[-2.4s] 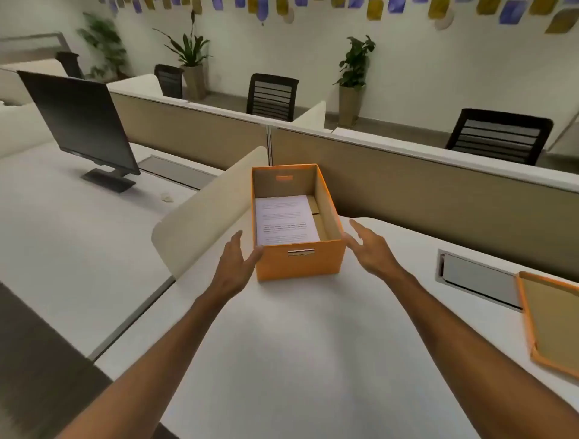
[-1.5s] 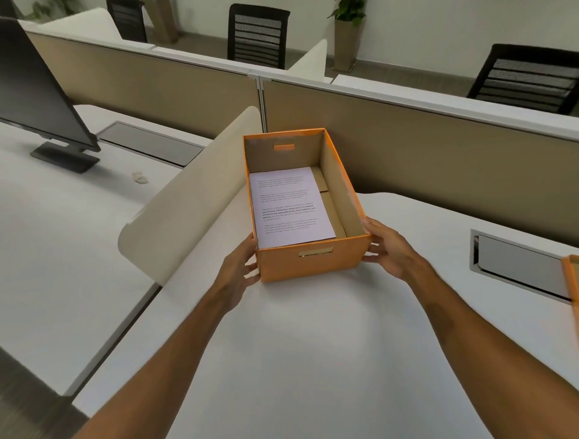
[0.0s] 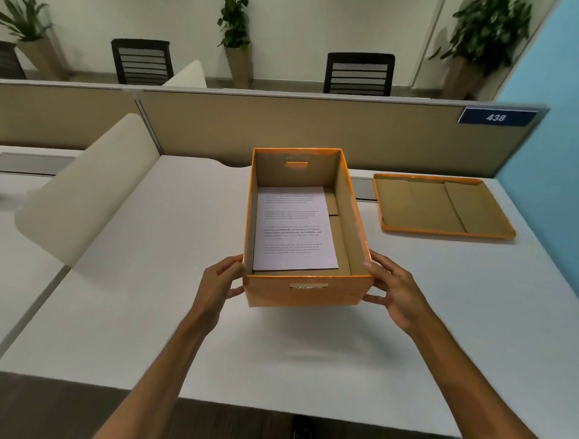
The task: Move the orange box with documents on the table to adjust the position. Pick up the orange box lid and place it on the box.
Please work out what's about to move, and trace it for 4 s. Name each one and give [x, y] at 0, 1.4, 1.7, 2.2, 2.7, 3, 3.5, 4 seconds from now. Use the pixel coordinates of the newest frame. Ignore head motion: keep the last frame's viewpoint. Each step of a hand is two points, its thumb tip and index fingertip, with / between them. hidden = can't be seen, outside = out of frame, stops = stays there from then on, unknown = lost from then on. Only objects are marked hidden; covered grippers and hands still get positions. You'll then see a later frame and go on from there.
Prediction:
orange cardboard box with documents: [303, 231] [337, 294] [326, 284] stops
orange box lid: [441, 206] [441, 206] [441, 206] [441, 206] [441, 206] [441, 206] [414, 215] [416, 216]
left hand: [246, 264]/[257, 259] [278, 334]/[271, 315] [287, 327]/[270, 293] [386, 283]/[375, 246] [454, 224]/[440, 200] [445, 216]/[427, 199] [421, 222]/[395, 213] [408, 216]/[387, 215]
right hand: [366, 262]/[362, 249] [415, 348]/[408, 337] [421, 337]/[416, 327] [461, 289]/[456, 279] [500, 234]/[496, 229] [508, 228]/[503, 225] [508, 233]/[519, 226] [516, 231]/[511, 226]

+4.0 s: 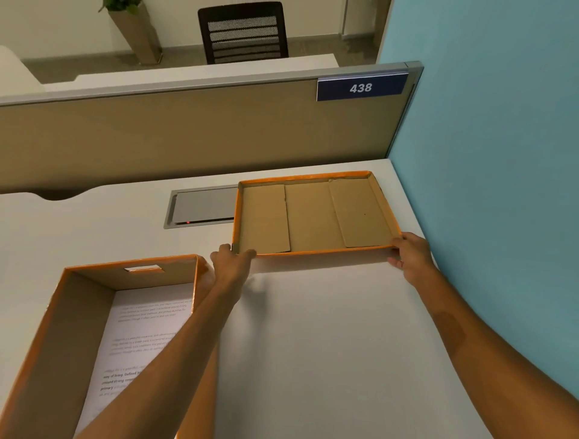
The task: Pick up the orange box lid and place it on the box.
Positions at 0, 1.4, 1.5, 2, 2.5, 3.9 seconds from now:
orange box lid: [314, 215] [212, 257] [189, 267] [104, 288] [114, 217] [105, 327]
left hand: [254, 250]/[235, 249] [183, 383]/[168, 339] [148, 408]/[135, 358] outside outside/[25, 362] outside
right hand: [392, 242]/[388, 236] outside/[252, 386] outside/[226, 421] outside outside outside

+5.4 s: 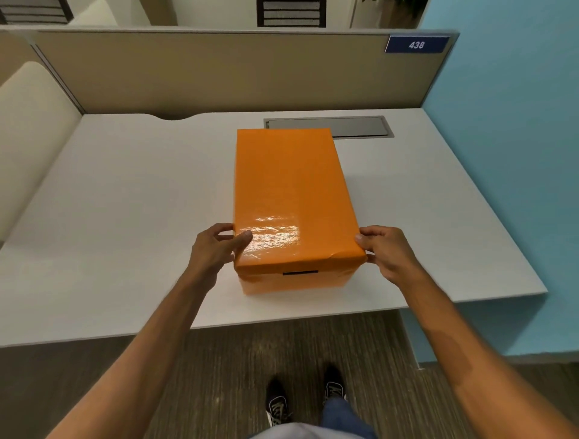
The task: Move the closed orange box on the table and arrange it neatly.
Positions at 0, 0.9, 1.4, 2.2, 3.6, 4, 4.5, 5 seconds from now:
orange cardboard box with documents: [295, 278] [295, 278] hidden hidden [287, 268] [253, 240] [173, 213] [99, 177]
orange box lid: [293, 199] [292, 198] [293, 205] [292, 206] [280, 190] [237, 161] [158, 137] [91, 109]
left hand: [250, 230]/[236, 224] [248, 184]/[230, 175] [241, 130]/[242, 147] [241, 137]/[239, 149] [234, 210]/[222, 196] [191, 186]/[176, 178] [110, 159]/[101, 152] [42, 123]/[47, 125]
right hand: [356, 234]/[356, 226] [337, 177]/[337, 175] [328, 128]/[326, 134] [327, 137]/[326, 145] [328, 206]/[333, 188] [288, 176]/[294, 159] [205, 150]/[218, 141] [133, 125]/[149, 118]

